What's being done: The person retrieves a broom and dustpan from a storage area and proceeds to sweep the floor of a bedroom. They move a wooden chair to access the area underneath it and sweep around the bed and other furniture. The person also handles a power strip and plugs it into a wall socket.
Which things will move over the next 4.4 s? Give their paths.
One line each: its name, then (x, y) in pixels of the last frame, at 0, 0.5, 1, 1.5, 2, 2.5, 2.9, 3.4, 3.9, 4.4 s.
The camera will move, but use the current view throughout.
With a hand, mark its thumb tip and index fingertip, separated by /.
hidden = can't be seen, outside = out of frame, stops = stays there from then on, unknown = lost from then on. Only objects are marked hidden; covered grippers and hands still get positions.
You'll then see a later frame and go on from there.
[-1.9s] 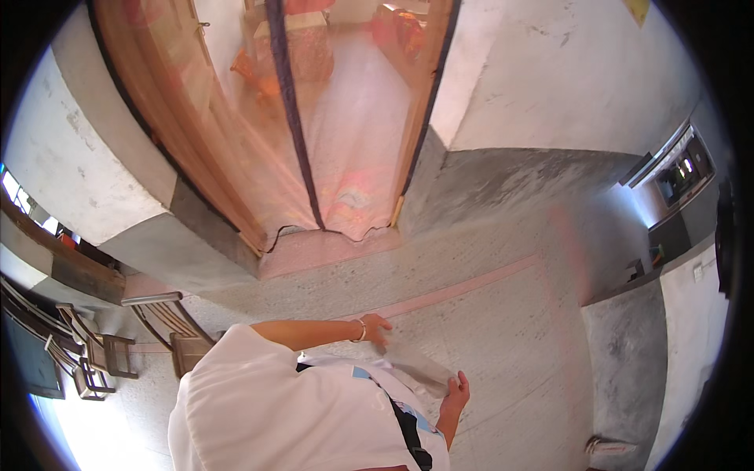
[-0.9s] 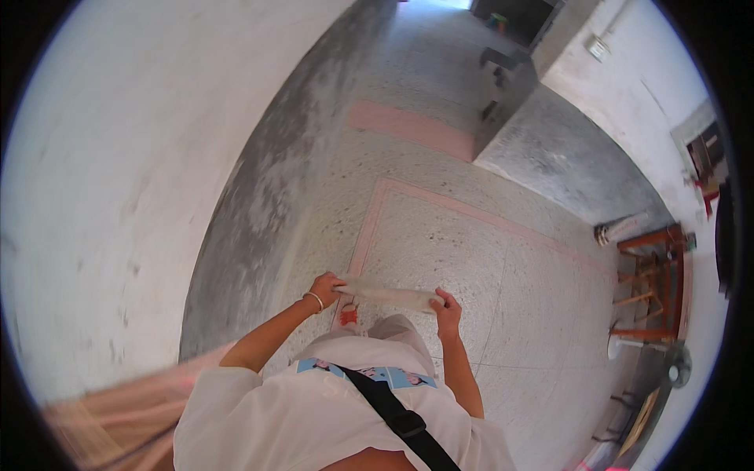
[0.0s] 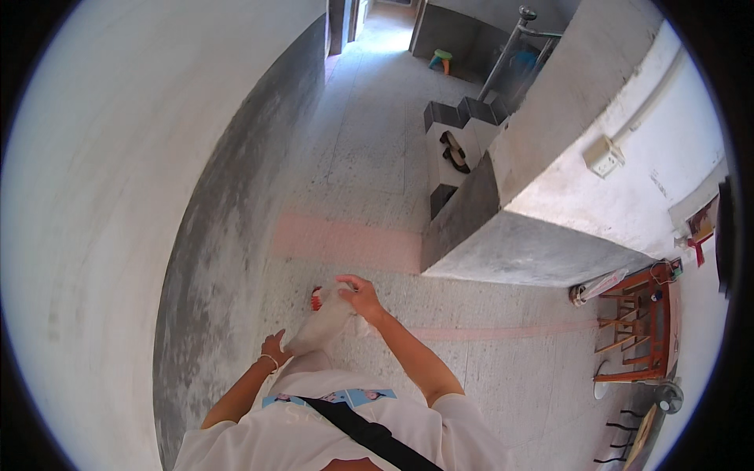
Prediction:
off-white cloth rag: (320, 324) (433, 283) (425, 213) (388, 110) (410, 99) (409, 68) (413, 47) (418, 24) (402, 7) (387, 4)
left hand: (290, 348)/(286, 331) (371, 147)/(383, 145) (428, 47)/(442, 45) (424, 19)/(432, 18) (425, 3)/(427, 2) (428, 4)/(433, 3) (421, 3)/(429, 2) (418, 17)/(421, 17) (406, 8)/(406, 6) (385, 2)/(384, 2)
right hand: (342, 292)/(340, 280) (418, 292)/(417, 292) (430, 197)/(430, 199) (410, 111)/(410, 110) (418, 97)/(418, 97) (415, 66)/(415, 66) (424, 46)/(424, 48) (420, 28)/(420, 28) (406, 6)/(403, 6) (391, 5)/(390, 6)

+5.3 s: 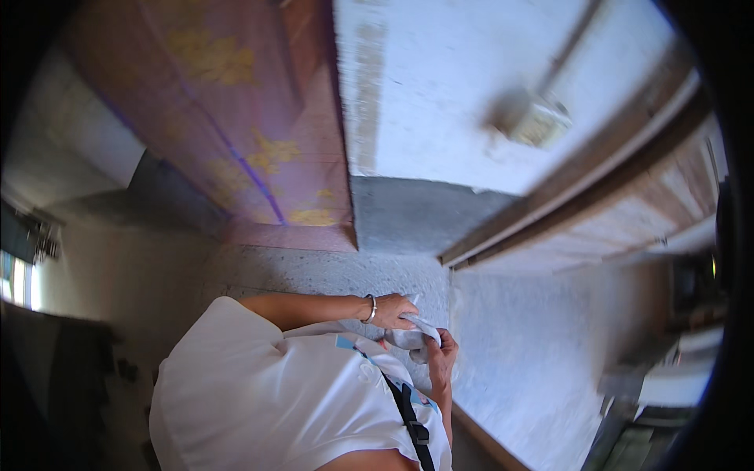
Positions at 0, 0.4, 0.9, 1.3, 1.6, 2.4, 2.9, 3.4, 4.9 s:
off-white cloth rag: (412, 330) (308, 263) (207, 183) (221, 148) (226, 146) (217, 133) (303, 86) (369, 63) (544, 82)
purple floral mesh door curtain: (224, 124) (224, 124) (216, 91) (235, 75) (238, 87) (378, 238) hidden hidden hidden
left hand: (411, 329)/(410, 321) (319, 242)/(322, 243) (218, 151)/(220, 155) (222, 116)/(222, 123) (225, 114)/(225, 119) (202, 112)/(204, 106) (301, 81)/(302, 77) (371, 58)/(369, 60) (551, 93)/(550, 95)
right hand: (429, 335)/(426, 333) (323, 252)/(320, 245) (224, 144)/(222, 143) (217, 118)/(219, 126) (231, 114)/(231, 121) (439, 103)/(438, 103) (377, 135)/(375, 138) (413, 124)/(411, 126) (520, 165)/(518, 167)

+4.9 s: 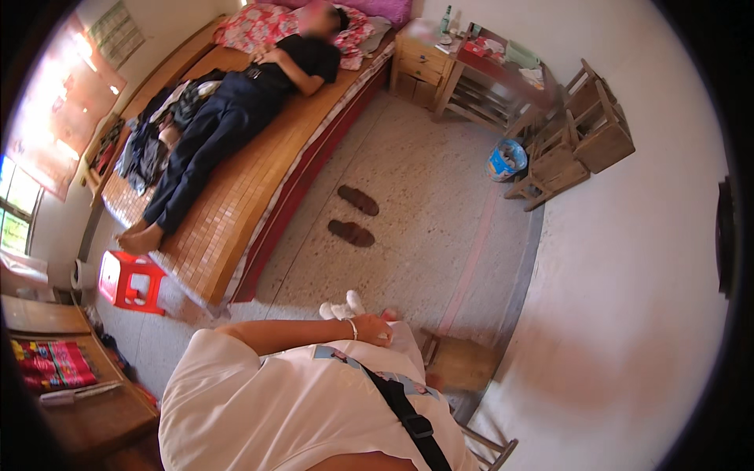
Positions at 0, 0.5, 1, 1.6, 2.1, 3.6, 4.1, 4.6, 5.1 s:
off-white cloth rag: (343, 309) (438, 185) (431, 105) (424, 87) (438, 86) (421, 241) (322, 370) (209, 396) (195, 307)
white remote control: (445, 49) (445, 49) (445, 49) (448, 49) (450, 52) (326, 254) (236, 365) (178, 352) (191, 247)
left hand: (387, 345)/(387, 341) (456, 205)/(452, 208) (444, 110)/(440, 114) (431, 89)/(428, 93) (445, 86)/(443, 91) (426, 242)/(426, 247) (279, 384)/(278, 382) (176, 355)/(183, 354) (181, 245)/(189, 248)
right hand: (422, 375)/(423, 378) (480, 240)/(479, 245) (440, 97)/(438, 99) (446, 54)/(452, 54) (447, 58)/(455, 56) (317, 248)/(313, 258) (224, 359)/(227, 364) (172, 345)/(170, 348) (192, 240)/(188, 241)

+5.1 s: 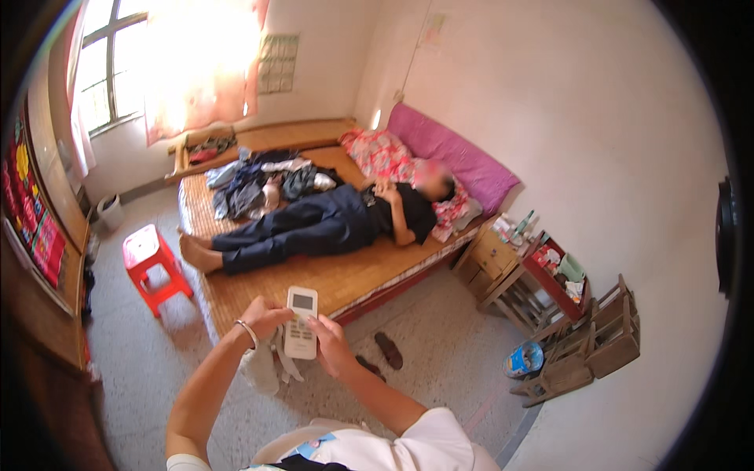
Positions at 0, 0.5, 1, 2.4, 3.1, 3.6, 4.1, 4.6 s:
off-white cloth rag: (266, 365) (261, 349) (123, 349) (58, 240) (52, 219) (55, 191) (52, 167) (50, 180)
white remote control: (302, 323) (279, 309) (125, 310) (53, 228) (49, 211) (51, 179) (36, 167) (35, 168)
wooden wardrobe door: (68, 200) (68, 200) (68, 200) (68, 200) (60, 185) (77, 162) (87, 143) (79, 150)
left hand: (291, 314)/(290, 319) (269, 302)/(268, 308) (123, 312)/(128, 324) (55, 232)/(58, 233) (49, 214)/(51, 215) (51, 181)/(52, 183) (37, 166)/(39, 167) (38, 168)/(43, 169)
right hand: (310, 319)/(299, 315) (286, 306)/(280, 303) (122, 310)/(126, 307) (56, 232)/(57, 224) (43, 184)/(47, 169) (65, 164)/(63, 158) (74, 155)/(72, 154) (69, 161)/(68, 158)

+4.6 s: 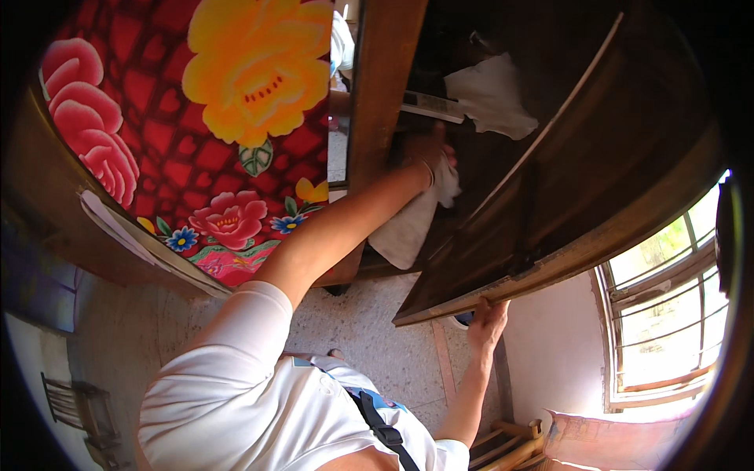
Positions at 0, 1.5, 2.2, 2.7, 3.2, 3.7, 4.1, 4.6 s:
off-white cloth rag: (415, 214) (118, 355) (64, 331) (48, 312) (58, 275) (54, 279) (52, 293) (47, 302)
wooden chest lid: (101, 106) (101, 106) (101, 106) (101, 106) (104, 103) (90, 124) (81, 179) (94, 180)
left hand: (440, 127)/(446, 154) (104, 343)/(111, 345) (62, 330)/(64, 330) (47, 308)/(49, 309) (53, 280)/(56, 283) (52, 280)/(55, 282) (49, 292)/(52, 292) (46, 299)/(48, 300)
right hand: (483, 300)/(495, 282) (124, 353)/(120, 353) (60, 325)/(62, 328) (37, 198)/(39, 200) (65, 83)/(74, 82) (47, 121)/(50, 118) (53, 218)/(55, 223) (102, 252)/(104, 259)

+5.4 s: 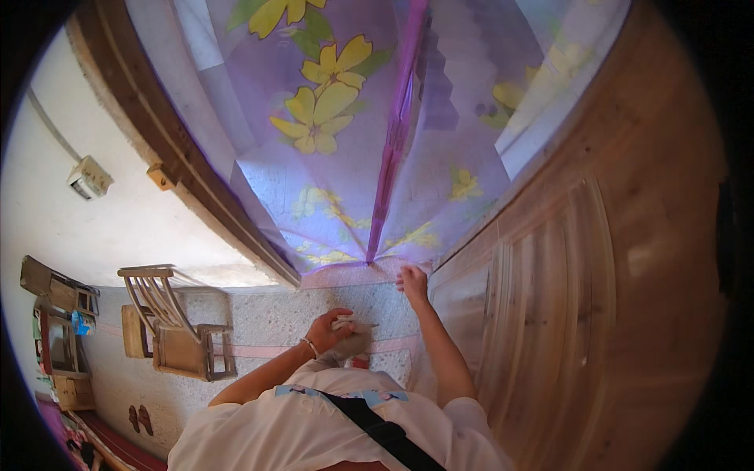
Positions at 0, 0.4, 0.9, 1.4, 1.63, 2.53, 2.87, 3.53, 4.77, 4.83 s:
off-white cloth rag: (351, 337) (361, 227) (326, 129) (285, 139) (305, 159) (356, 60) (347, 73) (316, 73) (334, 29) (332, 29)
purple floral mesh door curtain: (395, 130) (410, 123) (374, 157) (226, 182) (272, 207) hidden hidden hidden hidden hidden
left hand: (352, 326)/(351, 315) (379, 196)/(380, 193) (302, 104)/(301, 106) (262, 129)/(261, 130) (278, 144)/(276, 147) (350, 56)/(351, 61) (334, 70)/(329, 75) (317, 67)/(313, 72) (332, 28)/(332, 31) (332, 28)/(331, 31)
right hand: (402, 268)/(400, 270) (390, 176)/(389, 180) (443, 117)/(450, 117) (462, 195)/(467, 201) (440, 185)/(441, 190) (414, 138)/(414, 140) (403, 109)/(403, 110) (378, 69)/(379, 70) (354, 41)/(354, 41) (355, 42)/(354, 42)

